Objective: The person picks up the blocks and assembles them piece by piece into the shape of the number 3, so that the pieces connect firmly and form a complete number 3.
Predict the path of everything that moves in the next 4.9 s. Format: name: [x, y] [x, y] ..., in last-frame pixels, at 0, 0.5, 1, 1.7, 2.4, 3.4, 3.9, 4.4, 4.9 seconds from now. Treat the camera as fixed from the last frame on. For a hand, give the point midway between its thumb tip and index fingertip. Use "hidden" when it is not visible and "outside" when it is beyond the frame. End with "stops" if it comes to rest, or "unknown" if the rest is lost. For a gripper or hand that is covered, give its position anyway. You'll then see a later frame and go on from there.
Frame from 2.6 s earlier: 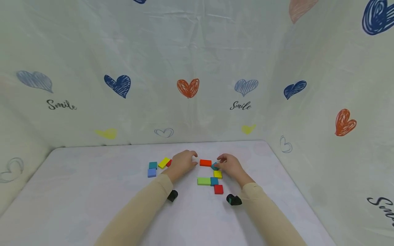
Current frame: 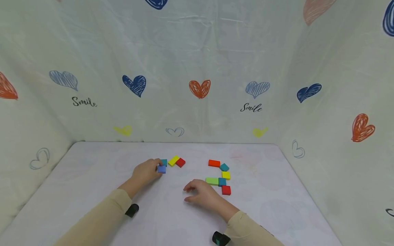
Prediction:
light blue square block: [161, 169] [163, 172] [162, 173] [166, 173] [193, 169] [204, 166] [204, 165] stops
left hand: [158, 173] [158, 176] [159, 178] [163, 178] [189, 173] [201, 170] [200, 169] stops
right hand: [181, 198] [180, 198] [179, 197] [181, 198] [208, 176] [228, 176] [229, 178] stops

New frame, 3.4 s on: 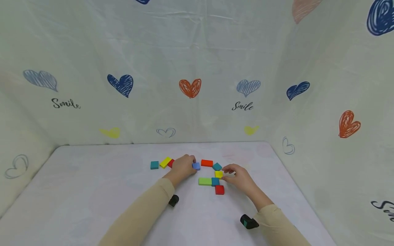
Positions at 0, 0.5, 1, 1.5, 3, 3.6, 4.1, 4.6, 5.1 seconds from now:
left hand: [193, 170] [192, 169] [192, 168] [192, 167] [177, 166] [160, 169] [154, 168] stops
right hand: [221, 176] [222, 178] [223, 180] [222, 180] [205, 174] [180, 174] [168, 169] [163, 166] [163, 167]

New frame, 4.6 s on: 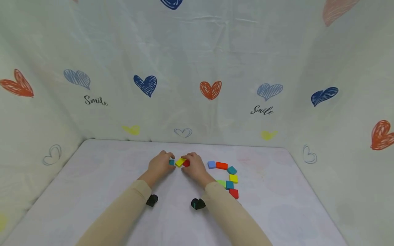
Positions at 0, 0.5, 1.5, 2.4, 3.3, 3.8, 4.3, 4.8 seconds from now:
teal square block: [172, 162] [172, 164] [171, 169] [183, 176] [208, 193] [212, 203] [211, 202] [218, 201]
long yellow block: [180, 162] [181, 164] [182, 172] [197, 179] [222, 199] [224, 211] stops
red square block: [187, 163] [186, 164] [190, 182] [193, 179] stops
left hand: [171, 165] [172, 168] [168, 172] [182, 181] [208, 198] [212, 209] [211, 207] [218, 207]
right hand: [179, 165] [179, 166] [181, 175] [195, 183] [221, 204] [223, 216] stops

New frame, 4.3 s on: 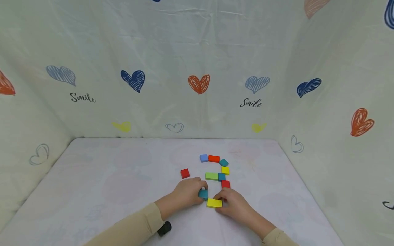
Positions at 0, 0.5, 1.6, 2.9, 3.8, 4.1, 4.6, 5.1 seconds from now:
teal square block: [203, 194] [210, 193] [216, 194] [223, 195] stops
left hand: [203, 199] [210, 198] [211, 197] [214, 195] [209, 199] [210, 204] [212, 212] [210, 211]
right hand: [213, 209] [215, 207] [220, 213] [224, 200] stops

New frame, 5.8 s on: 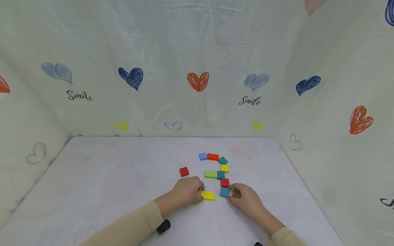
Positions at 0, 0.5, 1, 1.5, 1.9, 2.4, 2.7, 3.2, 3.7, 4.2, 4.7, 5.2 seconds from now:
left hand: [201, 199] [203, 197] [205, 196] [206, 197] [206, 198] [205, 199] [205, 199] [206, 201] [205, 196] [186, 176] [182, 175] [183, 178]
right hand: [226, 196] [226, 197] [226, 196] [226, 197] [226, 197] [225, 197] [225, 197] [226, 197] [226, 196] [227, 186] [220, 182] [219, 183]

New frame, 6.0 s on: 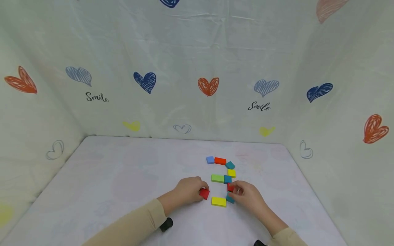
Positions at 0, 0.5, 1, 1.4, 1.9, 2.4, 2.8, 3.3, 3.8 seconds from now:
left hand: [203, 198] [204, 199] [205, 200] [206, 202] [206, 202] [206, 203] [205, 201] [201, 201] [194, 200]
right hand: [227, 194] [227, 197] [229, 198] [230, 197] [231, 197] [232, 197] [234, 194] [234, 191] [236, 190]

